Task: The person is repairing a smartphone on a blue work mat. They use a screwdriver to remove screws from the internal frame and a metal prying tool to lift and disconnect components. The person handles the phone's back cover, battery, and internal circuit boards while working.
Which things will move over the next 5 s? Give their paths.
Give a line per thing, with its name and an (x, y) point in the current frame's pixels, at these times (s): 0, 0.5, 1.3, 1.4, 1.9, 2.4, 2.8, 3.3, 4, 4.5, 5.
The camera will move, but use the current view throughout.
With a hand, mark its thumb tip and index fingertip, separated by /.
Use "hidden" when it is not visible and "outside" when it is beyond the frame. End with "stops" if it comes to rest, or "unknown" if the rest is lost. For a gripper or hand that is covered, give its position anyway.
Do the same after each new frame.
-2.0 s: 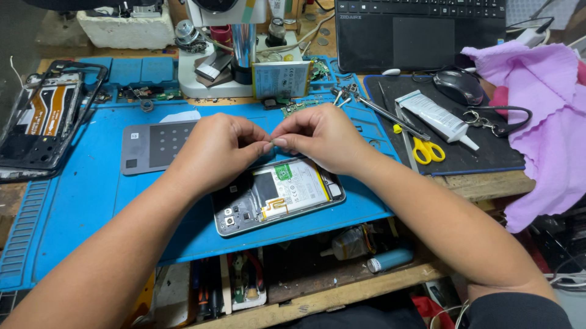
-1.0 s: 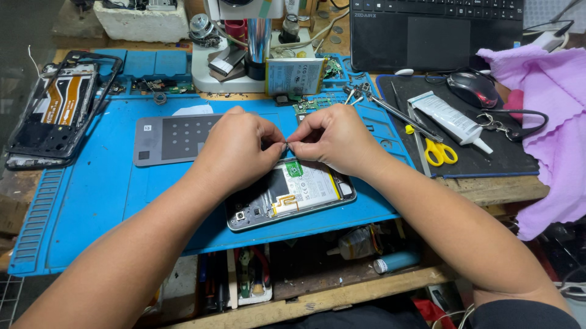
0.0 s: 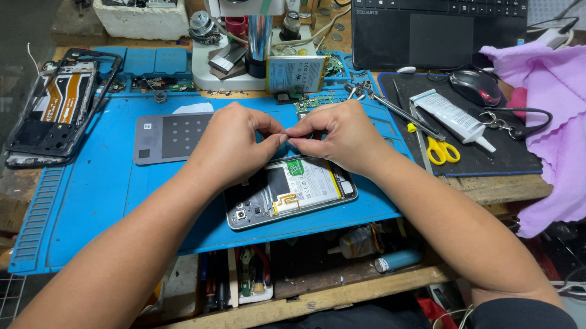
tiny dark phone component: (287, 135) (287, 136) (286, 133) (286, 133) (290, 136) (288, 135) (287, 133) (287, 133) hidden hidden (240, 110)
left hand: (281, 140)/(280, 136) (281, 142)/(282, 135) (282, 140)/(282, 133) (282, 139)/(282, 132) (286, 150)/(279, 140) (283, 139)/(282, 135) (282, 136)/(283, 131) (282, 135)/(283, 132) (249, 107)/(241, 106) (237, 99)/(227, 98) (250, 159)/(241, 134)
right hand: (293, 145)/(290, 134) (293, 144)/(295, 137) (293, 137)/(290, 130) (293, 138)/(291, 130) (296, 139)/(294, 134) (295, 140)/(293, 134) (292, 146)/(291, 133) (295, 139)/(297, 132) (380, 76)/(381, 65) (445, 132)/(449, 119) (444, 142)/(442, 130)

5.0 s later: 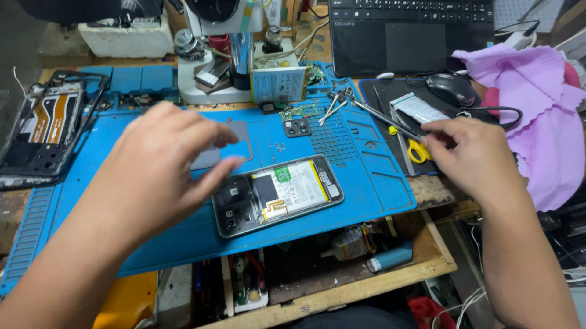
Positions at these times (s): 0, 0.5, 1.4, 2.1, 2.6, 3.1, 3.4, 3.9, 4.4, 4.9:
black screwdriver with yellow cap: hidden hidden (314, 109) (285, 113) (273, 131) (273, 131) (273, 130) (261, 134) (232, 154) (249, 151)
slim silver metal tool: (388, 121) (382, 106) (396, 116) stops
left hand: (237, 165)/(227, 142) (243, 253)/(234, 166) (243, 244)/(238, 174) (244, 245)/(238, 169) (246, 246)/(238, 183) (246, 247)/(237, 184) (246, 246)/(238, 183) (247, 243)/(241, 181) (249, 241)/(239, 188) (245, 239)/(243, 182)
right hand: (428, 143)/(425, 132) (409, 133)/(390, 127) (306, 129)/(311, 67) (278, 134)/(280, 72) (263, 141)/(274, 91) (264, 142)/(275, 93) (264, 144)/(275, 91) (256, 153)/(258, 91) (235, 172)/(209, 142) (245, 171)/(232, 123)

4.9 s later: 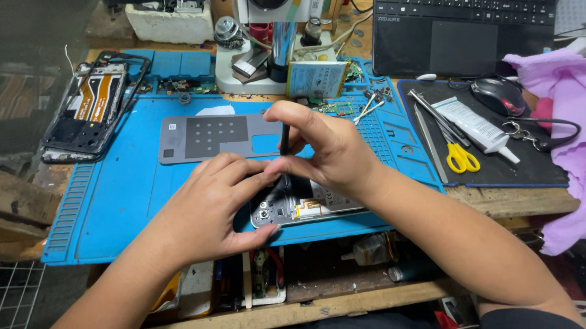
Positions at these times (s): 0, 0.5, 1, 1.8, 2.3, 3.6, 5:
black screwdriver with yellow cap: (285, 143) (285, 143) (284, 149) (282, 149) (292, 144) (334, 88) (316, 143)
left hand: (274, 232)/(275, 174) (273, 231)/(275, 173) (273, 233)/(274, 177) (181, 147)/(133, 100) (283, 243)/(273, 164) (277, 233)/(268, 169) (278, 236)/(272, 167)
right hand: (278, 164)/(271, 114) (280, 166)/(274, 117) (274, 171)/(272, 123) (274, 171)/(262, 125) (283, 162)/(276, 129) (325, 113)/(339, 44) (310, 154)/(323, 106)

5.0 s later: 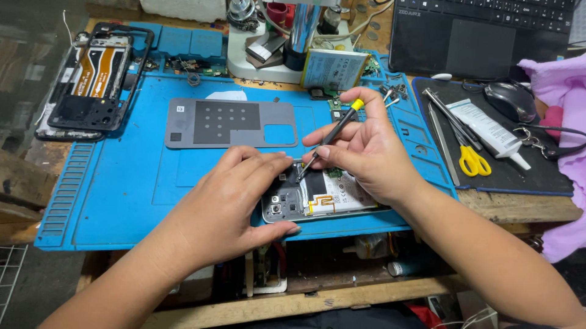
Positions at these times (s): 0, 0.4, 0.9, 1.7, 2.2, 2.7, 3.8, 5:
black screwdriver with yellow cap: (331, 136) (332, 137) (333, 138) (311, 159) (311, 158) (318, 143) (376, 87) (355, 100)
left hand: (290, 230)/(288, 159) (289, 232)/(289, 162) (290, 232)/(294, 171) (290, 232)/(287, 178) stops
right hand: (325, 147)/(341, 98) (325, 152)/(340, 103) (327, 151)/(341, 103) (299, 183)/(299, 133) (306, 178)/(312, 132) (301, 171)/(312, 118) (345, 114)/(388, 52) (342, 115)/(366, 68)

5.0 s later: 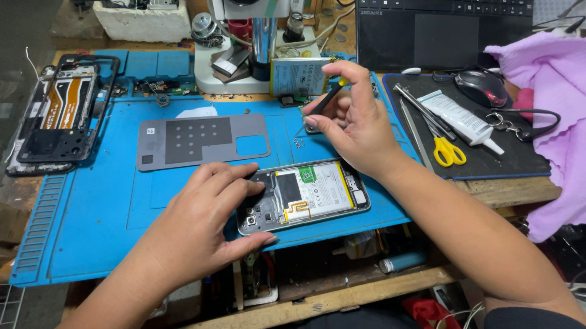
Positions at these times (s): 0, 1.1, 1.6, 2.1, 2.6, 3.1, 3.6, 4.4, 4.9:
black screwdriver with yellow cap: (321, 104) (335, 96) (336, 96) (343, 93) (345, 94) (342, 94) (338, 98) (342, 122) (297, 181)
left hand: (268, 239)/(257, 188) (303, 151)/(298, 134) (304, 147)/(295, 134) (299, 139)/(294, 131) (296, 137)/(291, 131) (293, 138)/(288, 133) (291, 138)/(286, 134) (265, 139)/(268, 128) (243, 150)/(241, 137)
right hand: (312, 120)/(328, 73) (320, 113)/(344, 65) (325, 108)/(351, 63) (331, 106)/(358, 61) (331, 107)/(361, 62) (329, 109)/(358, 64) (324, 113)/(355, 72) (330, 140)/(353, 79) (294, 196)/(285, 143)

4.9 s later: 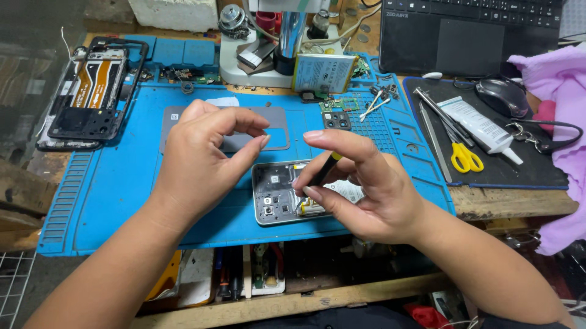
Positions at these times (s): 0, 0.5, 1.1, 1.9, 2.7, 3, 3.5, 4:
black screwdriver with yellow cap: (320, 176) (314, 187) (301, 207) (304, 202) (312, 190) (316, 186) (336, 186) (360, 187)
left hand: (265, 141)/(264, 128) (273, 148)/(266, 139) (272, 151)/(264, 144) (269, 148)/(264, 144) (268, 147)/(265, 142) (268, 150)/(266, 146) (263, 148)/(264, 145) (278, 171)/(285, 172)
right hand: (314, 191)/(312, 136) (312, 204)/(301, 160) (298, 215)/(285, 196) (315, 207)/(298, 178) (305, 226)/(294, 202) (308, 205)/(304, 168) (302, 217)/(272, 189) (340, 193)/(403, 170)

